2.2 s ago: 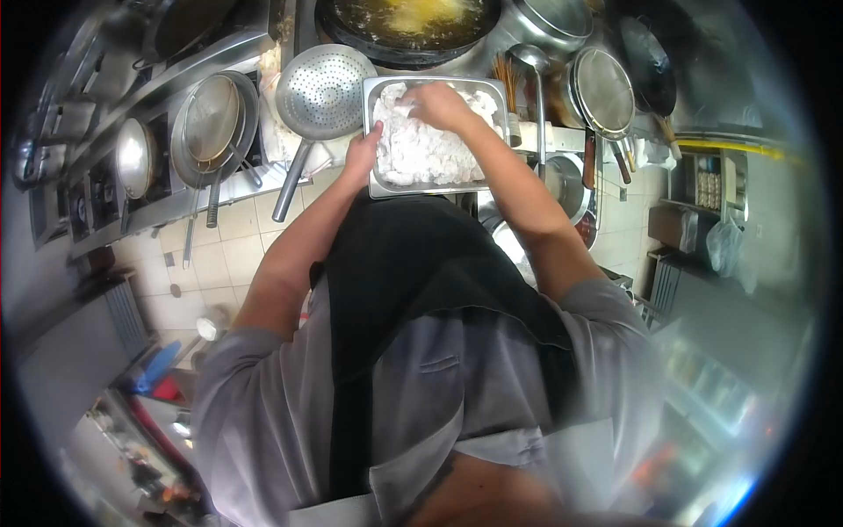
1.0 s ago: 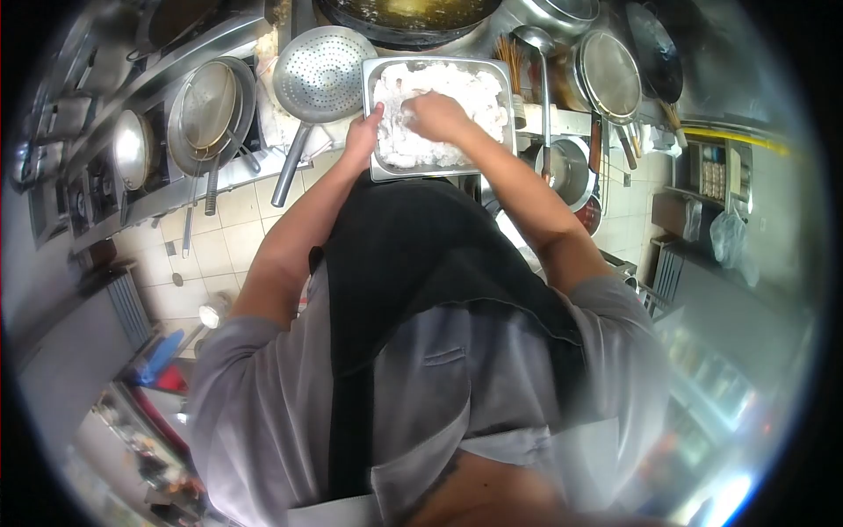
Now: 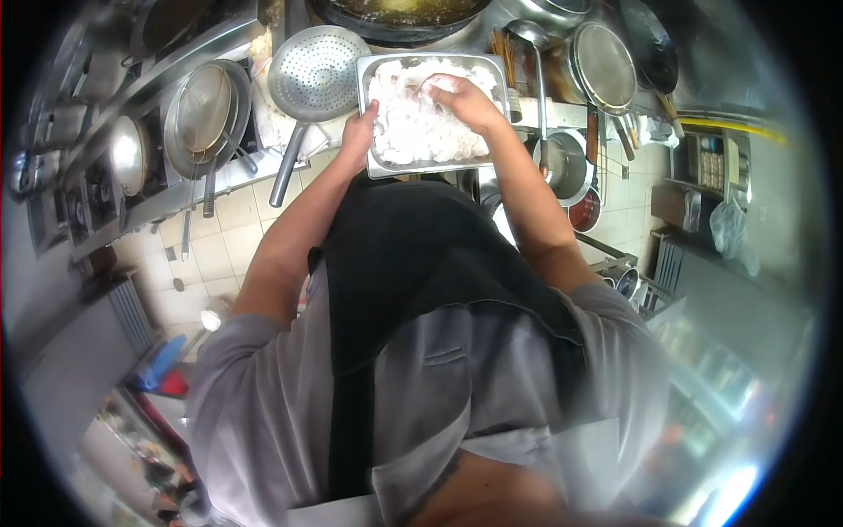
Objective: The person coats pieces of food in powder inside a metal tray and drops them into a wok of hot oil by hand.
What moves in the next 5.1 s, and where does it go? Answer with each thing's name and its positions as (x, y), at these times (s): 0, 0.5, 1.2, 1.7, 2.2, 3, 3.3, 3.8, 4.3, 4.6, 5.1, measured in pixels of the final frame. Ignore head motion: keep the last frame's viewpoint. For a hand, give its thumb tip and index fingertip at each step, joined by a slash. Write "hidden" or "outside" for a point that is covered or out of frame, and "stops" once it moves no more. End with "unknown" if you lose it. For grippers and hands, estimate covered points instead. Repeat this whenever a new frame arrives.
powder-coated food piece: (439, 87) (430, 88) (427, 89) (433, 86) (437, 80) (454, 81) (452, 88) (445, 81) (445, 84) (466, 81) (477, 60)
right hand: (424, 89)/(419, 86) (415, 95)/(416, 96) (421, 100)/(410, 87) (429, 67)/(418, 67) (427, 100)/(424, 85) (458, 56)/(439, 62) (459, 66)/(445, 71) (449, 60)/(421, 62) (451, 62)/(423, 69) (468, 56)/(458, 67) (476, 34)/(469, 48)

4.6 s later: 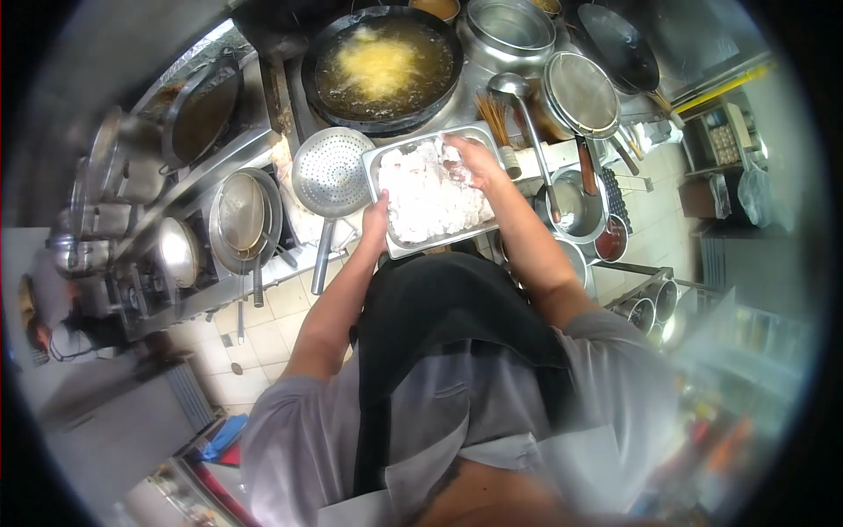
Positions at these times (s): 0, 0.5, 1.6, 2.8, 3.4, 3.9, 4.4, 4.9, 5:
powder-coated food piece: (450, 158) (455, 136) (433, 123) (433, 68) hidden hidden hidden hidden hidden
powder-coated food piece: hidden hidden hidden hidden hidden (482, 154) (435, 127) (455, 76) (458, 70)
right hand: (445, 135)/(441, 147) (448, 112)/(446, 126) (432, 96)/(428, 120) (427, 68)/(433, 58) (442, 198)/(454, 180) (469, 169)/(465, 158) (421, 118)/(422, 125) (438, 46)/(433, 50) (435, 44)/(426, 44)

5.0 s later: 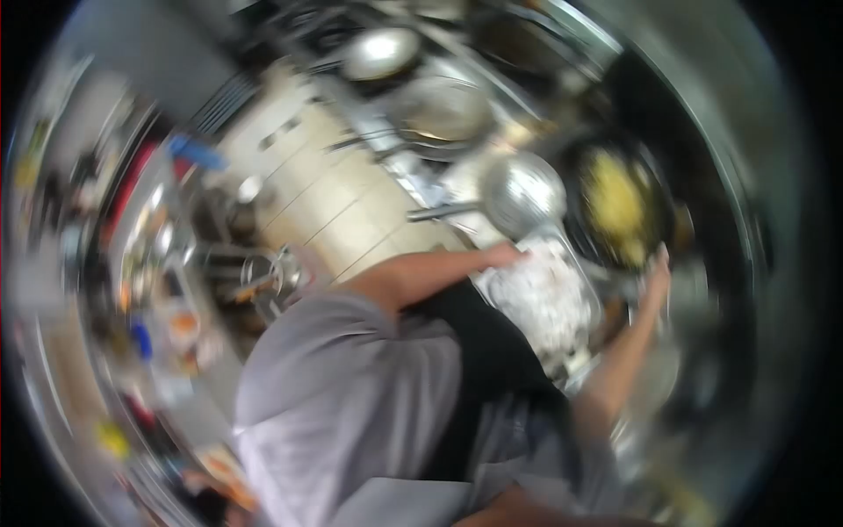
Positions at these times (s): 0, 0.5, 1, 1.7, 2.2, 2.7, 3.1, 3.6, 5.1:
powder-coated food piece: (645, 279) hidden hidden hidden (657, 251) (653, 243) (655, 251) hidden hidden
right hand: (661, 254)/(657, 244) (667, 227)/(659, 236) (669, 225)/(662, 236) (670, 229)/(662, 246) (661, 239)/(657, 236) (656, 243)/(666, 240) (662, 244)/(669, 246) (568, 293)/(559, 283) (658, 259)/(639, 258)

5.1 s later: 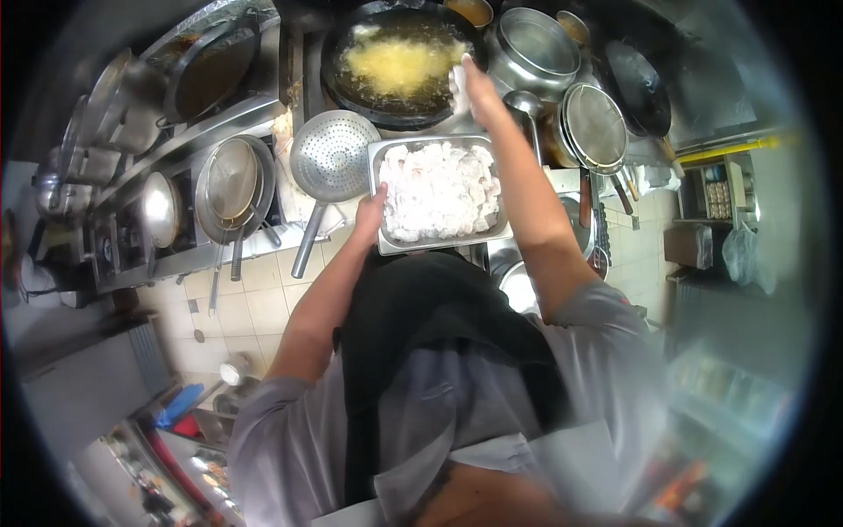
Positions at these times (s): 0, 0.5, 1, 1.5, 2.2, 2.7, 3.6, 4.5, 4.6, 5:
powder-coated food piece: hidden hidden hidden (430, 155) (432, 146) (434, 134) (453, 71) hidden hidden hidden
powder-coated food piece: hidden hidden hidden hidden hidden hidden hidden (400, 143) (409, 142) (414, 153)
right hand: (465, 58)/(452, 78) (468, 58)/(477, 51) (416, 169)/(409, 164) (434, 155)/(428, 149) (440, 111)/(407, 122) (427, 120)/(409, 114) (455, 61)/(467, 54) (399, 146)/(395, 140) (410, 136)/(404, 132) (404, 119)/(402, 144)

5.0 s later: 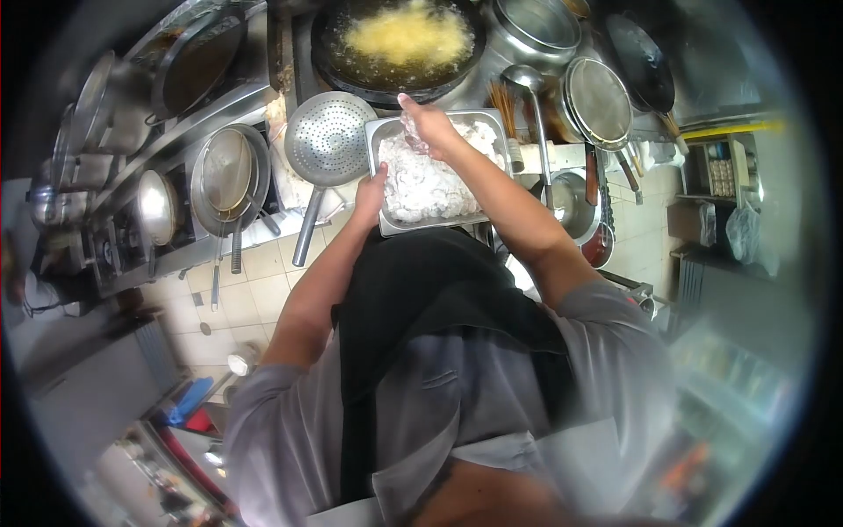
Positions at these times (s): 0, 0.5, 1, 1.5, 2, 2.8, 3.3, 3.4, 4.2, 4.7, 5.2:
powder-coated food piece: (414, 132) (435, 70) (413, 65) hidden hidden hidden hidden hidden hidden hidden hidden
powder-coated food piece: hidden hidden hidden hidden (430, 135) (419, 56) (401, 70) hidden hidden hidden hidden
powder-coated food piece: hidden hidden hidden hidden hidden hidden hidden hidden (451, 133) (409, 61) hidden
right hand: (401, 97)/(401, 123) (422, 52)/(432, 67) (419, 47)/(420, 37) (412, 148)/(414, 136) (434, 118)/(422, 118) (409, 62)/(416, 56) (397, 75)/(404, 73) (421, 125)/(433, 117) (463, 104)/(444, 114) (398, 39)/(402, 42) (389, 43)/(398, 39)

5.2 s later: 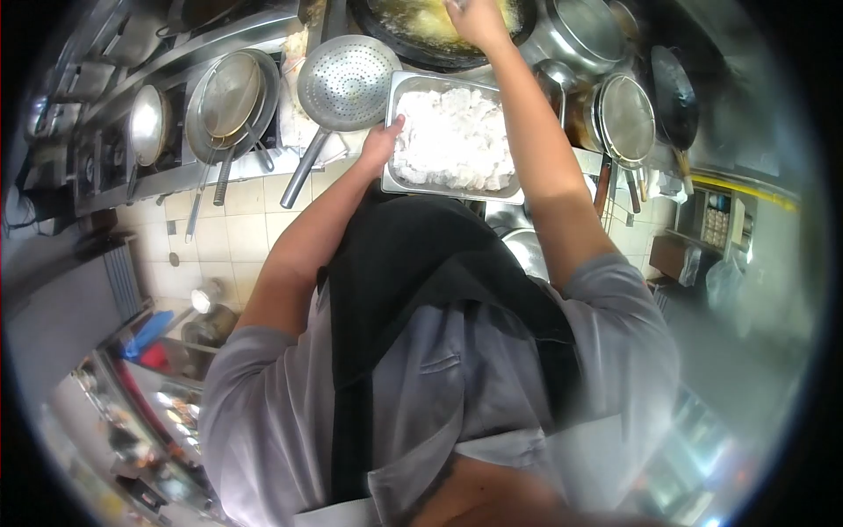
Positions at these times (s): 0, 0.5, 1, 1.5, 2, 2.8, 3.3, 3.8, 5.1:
powder-coated food piece: hidden hidden hidden hidden hidden (465, 98) (461, 65) (481, 40) hidden
right hand: outside (413, 118)/(414, 108) (459, 107)/(473, 103) (466, 99)/(476, 93) (441, 149)/(442, 136) (472, 66)/(458, 82) (474, 39)/(469, 51) (485, 40)/(483, 32) (444, 169)/(443, 155)

